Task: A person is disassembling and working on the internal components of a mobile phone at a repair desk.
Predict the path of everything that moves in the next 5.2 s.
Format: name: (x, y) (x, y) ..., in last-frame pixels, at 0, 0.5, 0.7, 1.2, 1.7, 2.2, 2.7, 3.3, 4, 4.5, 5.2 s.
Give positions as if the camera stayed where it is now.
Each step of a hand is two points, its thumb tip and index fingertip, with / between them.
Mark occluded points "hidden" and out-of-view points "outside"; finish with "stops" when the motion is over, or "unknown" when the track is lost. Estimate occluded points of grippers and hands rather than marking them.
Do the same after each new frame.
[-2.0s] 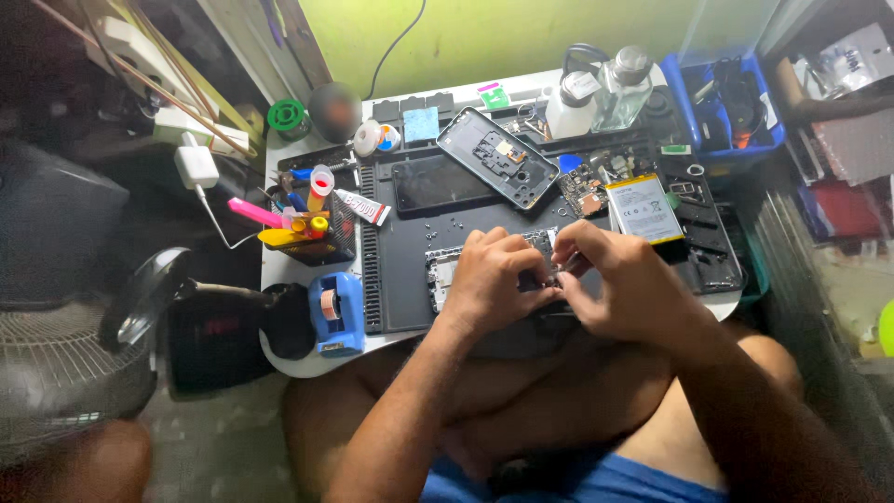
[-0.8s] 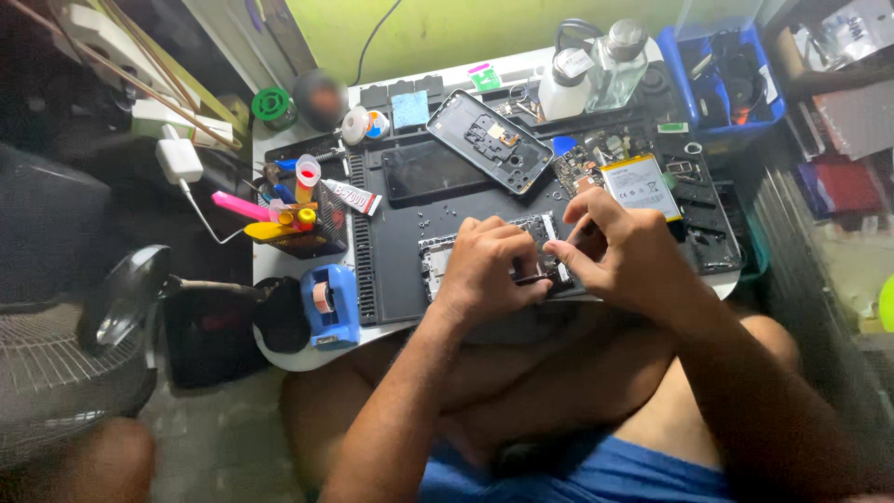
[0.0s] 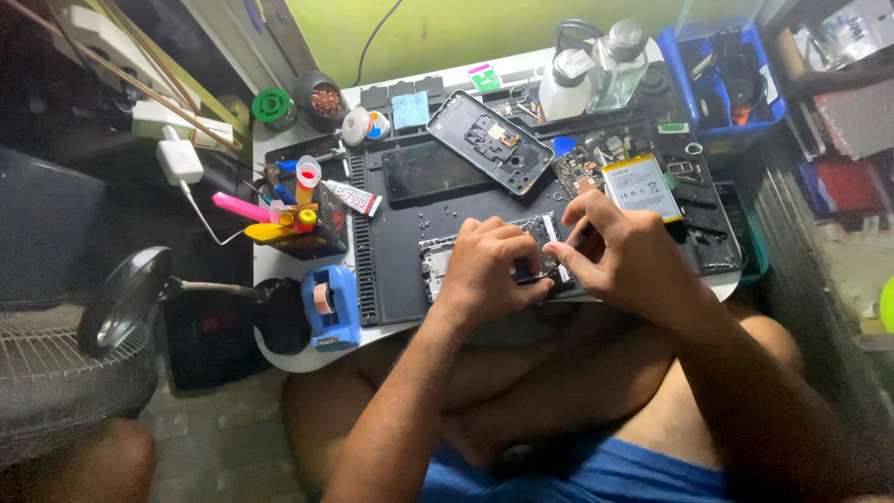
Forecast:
black precision screwdriver: (576, 233) (586, 229) (584, 239) (582, 241) (580, 244) (577, 247) (578, 246) (579, 246) (590, 231) (585, 239) (606, 219)
left hand: (553, 285)/(531, 273) (548, 253)/(538, 253) (540, 241)/(533, 239) (541, 244)/(537, 238) (530, 220)/(530, 209) (435, 219)/(441, 212) (458, 216)/(458, 194) (560, 281)/(556, 267) (558, 279)/(555, 272) (558, 287)/(552, 263) (551, 258)/(548, 253)
right hand: (553, 240)/(568, 222) (565, 241)/(581, 223) (565, 249)/(581, 232) (569, 253)/(575, 262) (560, 262)/(559, 250) (558, 253)/(568, 233) (565, 262)/(559, 235) (565, 264)/(559, 235) (574, 243)/(579, 222) (571, 244)/(577, 227) (578, 214)/(603, 197)

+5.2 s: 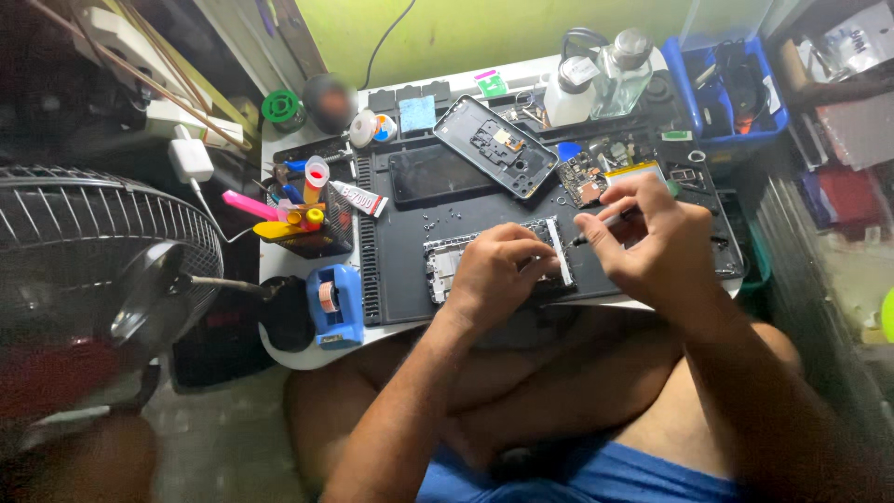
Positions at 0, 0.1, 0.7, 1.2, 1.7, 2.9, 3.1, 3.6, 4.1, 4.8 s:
phone chassis with copper flex cables: (494, 261) (494, 261) (494, 261) (494, 261) (494, 261) (491, 253) (485, 269) (490, 285) (498, 289) (508, 288)
black precision screwdriver: (609, 224) (613, 213) (628, 203) (603, 231) (583, 228) stops
black plastic speaker module: (547, 251) (547, 251) (547, 251) (547, 251) (547, 251) (536, 224) (536, 227) (547, 263) hidden hidden
left hand: (555, 261)/(552, 256) (554, 257)/(553, 251) (434, 215)/(439, 206) (437, 212)/(434, 194) (485, 254)/(470, 218) (521, 259)/(507, 216) (506, 238)/(508, 214) (512, 260)/(511, 241) (512, 263)/(514, 249) (513, 261)/(510, 265)
right hand: (582, 218)/(607, 202) (590, 210)/(615, 185) (608, 206)/(629, 153) (584, 250)/(571, 199) (585, 253)/(576, 209) (528, 247)/(523, 222) (533, 248)/(532, 226) (543, 245)/(537, 231) (538, 250)/(538, 240) (550, 249)/(543, 244)

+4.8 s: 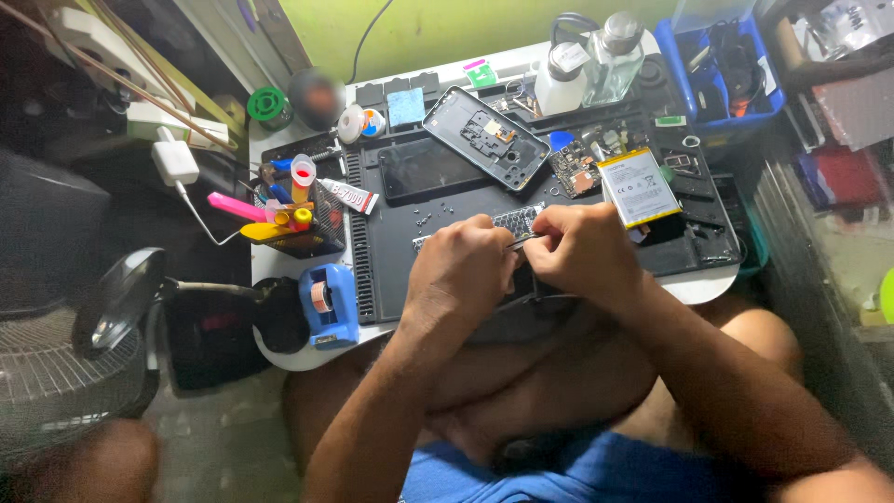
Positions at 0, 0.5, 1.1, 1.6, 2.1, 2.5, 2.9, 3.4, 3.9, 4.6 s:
phone chassis with copper flex cables: (503, 281) (491, 276) (486, 271) (489, 269) (491, 274) (495, 275) (497, 275) (499, 277) (487, 275) (482, 271)
black plastic speaker module: hidden (540, 265) (534, 262) (536, 261) (534, 263) (534, 267) (533, 266) (545, 243) (557, 218) (535, 139)
left hand: (506, 254)/(503, 257) (496, 244)/(496, 238) (503, 238)/(505, 230) (497, 237)/(504, 230) (492, 246)/(494, 246) (500, 243)/(493, 248) (502, 244)/(491, 252) (501, 247)/(490, 256) (489, 252)/(489, 246) (491, 249)/(493, 237)
right hand: (544, 240)/(536, 235) (539, 243)/(520, 230) (537, 247)/(522, 242) (547, 241)/(537, 245) (538, 239)/(536, 229) (532, 248)/(529, 231) (528, 250)/(528, 232) (521, 247)/(524, 231) (575, 198)/(555, 191) (561, 133)/(562, 125)

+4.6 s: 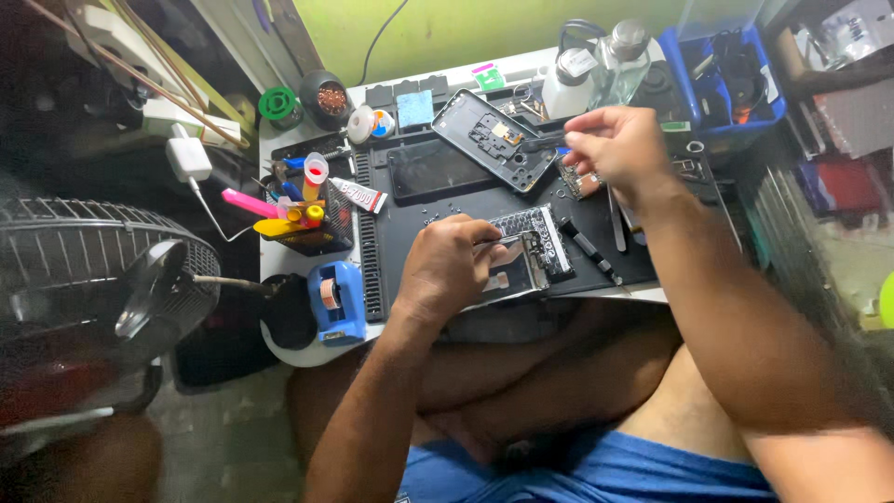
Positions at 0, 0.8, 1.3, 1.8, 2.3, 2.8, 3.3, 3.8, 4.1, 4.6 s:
phone chassis with copper flex cables: (489, 271) (487, 249) (479, 207) (462, 210) (466, 220) (466, 225) (466, 224) (461, 224) (457, 225) (445, 226)
phone battery with yellow edges: (645, 189) (645, 189) (645, 189) (645, 189) (638, 192) (653, 178) (668, 185) stops
metal tweezers: (616, 221) (616, 221) (616, 221) (616, 221) (616, 221) (616, 221) (610, 192) (600, 188) (560, 219) (528, 235)
left hand: (498, 249)/(501, 238) (482, 230)/(482, 219) (444, 222)/(411, 197) (497, 236)/(482, 178) (502, 253)/(489, 195) (496, 255)/(484, 200) (495, 256)/(483, 201) (493, 253)/(477, 197) (492, 248)/(478, 195) (495, 242)/(460, 196)
right hand: (569, 136)/(569, 129) (537, 227)/(525, 201) (539, 210)/(536, 183) (540, 212)/(528, 207) (627, 180)/(630, 163) (637, 190)/(653, 162) (613, 202)/(617, 189) (602, 202)/(596, 181) (551, 218)/(535, 208) (532, 233)/(522, 229)

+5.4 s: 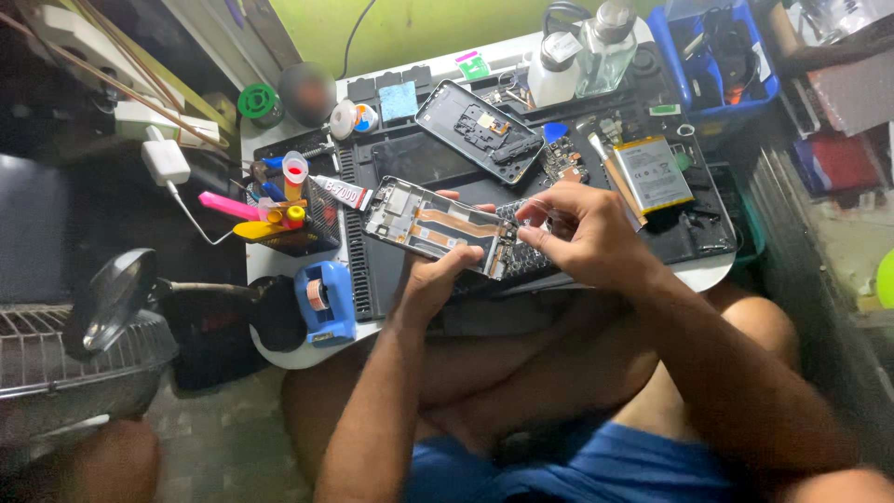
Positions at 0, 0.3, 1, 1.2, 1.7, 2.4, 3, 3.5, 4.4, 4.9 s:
phone chassis with copper flex cables: (439, 228) (442, 231) (445, 234) (443, 234) (438, 231) (452, 233) (469, 227) (463, 227) stops
metal tweezers: (534, 214) (546, 230) (562, 257) (566, 254) (565, 260) (576, 182) (593, 207) stops
left hand: (487, 249)/(459, 197) (495, 251)/(457, 202) (497, 255)/(456, 204) (503, 253)/(459, 203) (495, 248)/(452, 200) (489, 237)/(475, 198) (480, 229)/(456, 207) (473, 218)/(400, 183) (492, 249)/(398, 188) (501, 255)/(405, 186)
right hand: (521, 229)/(521, 218) (515, 252)/(504, 226) (533, 256)/(511, 225) (532, 253)/(511, 223) (536, 257)/(505, 218) (571, 195)/(573, 173) (513, 242)/(509, 232) (512, 232)/(506, 217) (509, 258)/(503, 231) (505, 258)/(500, 232)

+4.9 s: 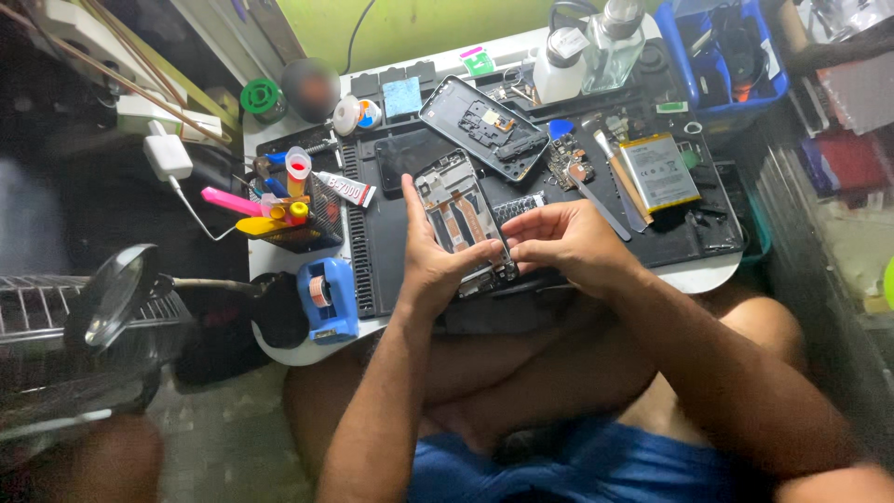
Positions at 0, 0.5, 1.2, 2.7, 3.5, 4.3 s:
phone chassis with copper flex cables: (464, 224) (468, 226) (471, 225) (475, 231) stops
left hand: (506, 253)/(409, 183) (510, 257)/(415, 177) (512, 258)/(419, 179) (525, 279)/(439, 174) (498, 269)/(430, 169) (507, 278)/(436, 168)
right hand: (510, 256)/(504, 230) (510, 252)/(505, 223) (508, 244)/(505, 218) (507, 222)/(506, 204) (508, 204)/(507, 193) (510, 204)/(509, 196)

